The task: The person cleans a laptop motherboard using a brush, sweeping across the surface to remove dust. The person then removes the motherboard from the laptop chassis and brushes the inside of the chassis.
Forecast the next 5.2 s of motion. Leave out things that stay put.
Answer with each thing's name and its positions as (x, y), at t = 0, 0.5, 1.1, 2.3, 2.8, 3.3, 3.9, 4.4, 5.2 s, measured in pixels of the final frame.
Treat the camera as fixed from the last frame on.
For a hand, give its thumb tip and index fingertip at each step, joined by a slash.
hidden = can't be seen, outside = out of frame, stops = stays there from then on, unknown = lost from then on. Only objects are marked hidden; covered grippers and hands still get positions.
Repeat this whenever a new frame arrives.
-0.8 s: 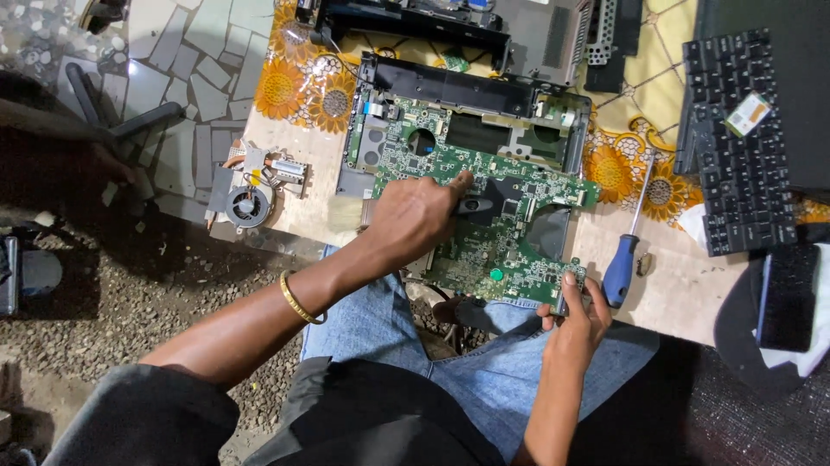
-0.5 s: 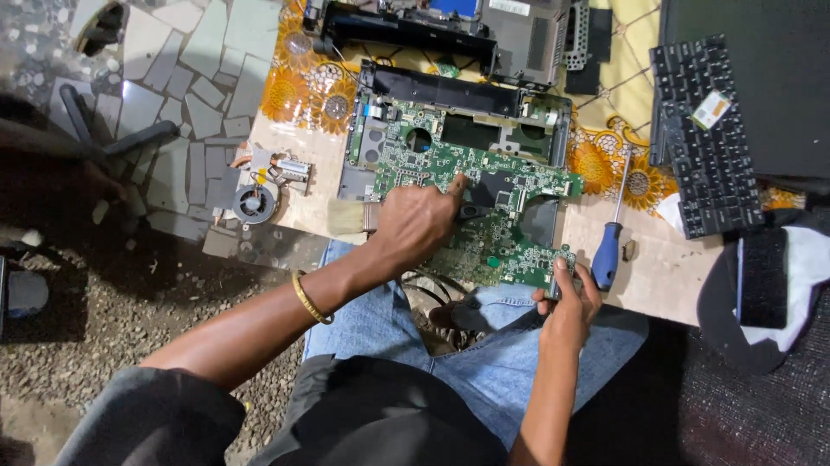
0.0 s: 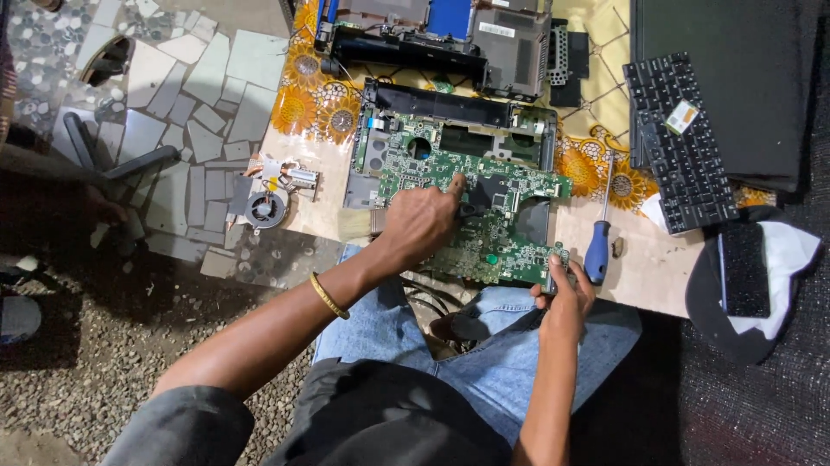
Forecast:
green laptop motherboard: (475, 211) (478, 217) (476, 221) hidden hidden (567, 392) (560, 391) (617, 418) (498, 6)
black-handled paintbrush: (377, 223) (424, 212) (284, 254) (454, 95) (443, 109) (486, 121) (539, 128) (513, 186) (430, 225)
left hand: (440, 205)/(454, 182) (439, 228)/(439, 187) (288, 221)/(316, 224) (445, 119)/(450, 109) (462, 139)/(462, 128) (492, 141)/(495, 112) (535, 151)/(534, 140) (520, 187)/(521, 197) (426, 234)/(433, 226)
right hand: (554, 256)/(565, 260) (551, 273)/(568, 264) (527, 277)/(546, 255) unknown

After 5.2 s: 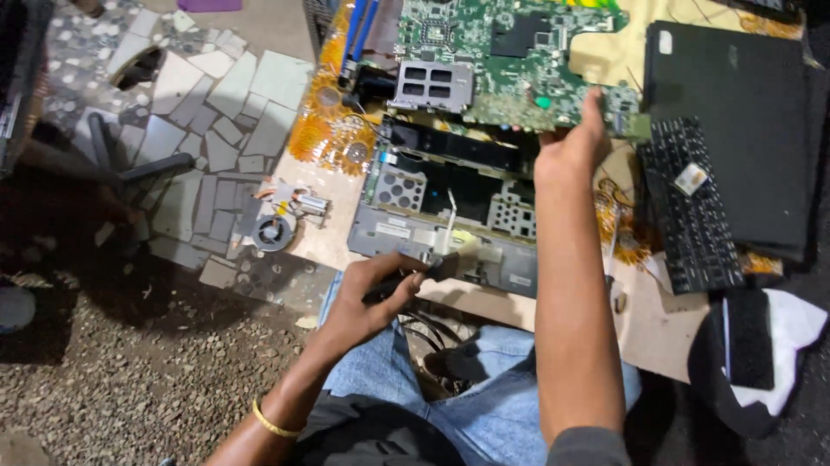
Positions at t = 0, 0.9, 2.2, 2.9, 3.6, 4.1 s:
green laptop motherboard: (512, 62) (494, 81) stops
black-handled paintbrush: (428, 271) (448, 171) (500, 182) (563, 204) (525, 253) (481, 249)
left hand: (422, 280)/(430, 271) (445, 202)/(450, 192) (499, 201)/(506, 196) (580, 188)/(572, 187) (535, 259)/(530, 260) (482, 258)/(479, 255)
right hand: (600, 87)/(594, 107) (556, 196)/(564, 185) (556, 213)/(562, 190) (600, 223)/(600, 205) (635, 232)/(598, 203) (598, 212)/(587, 201)

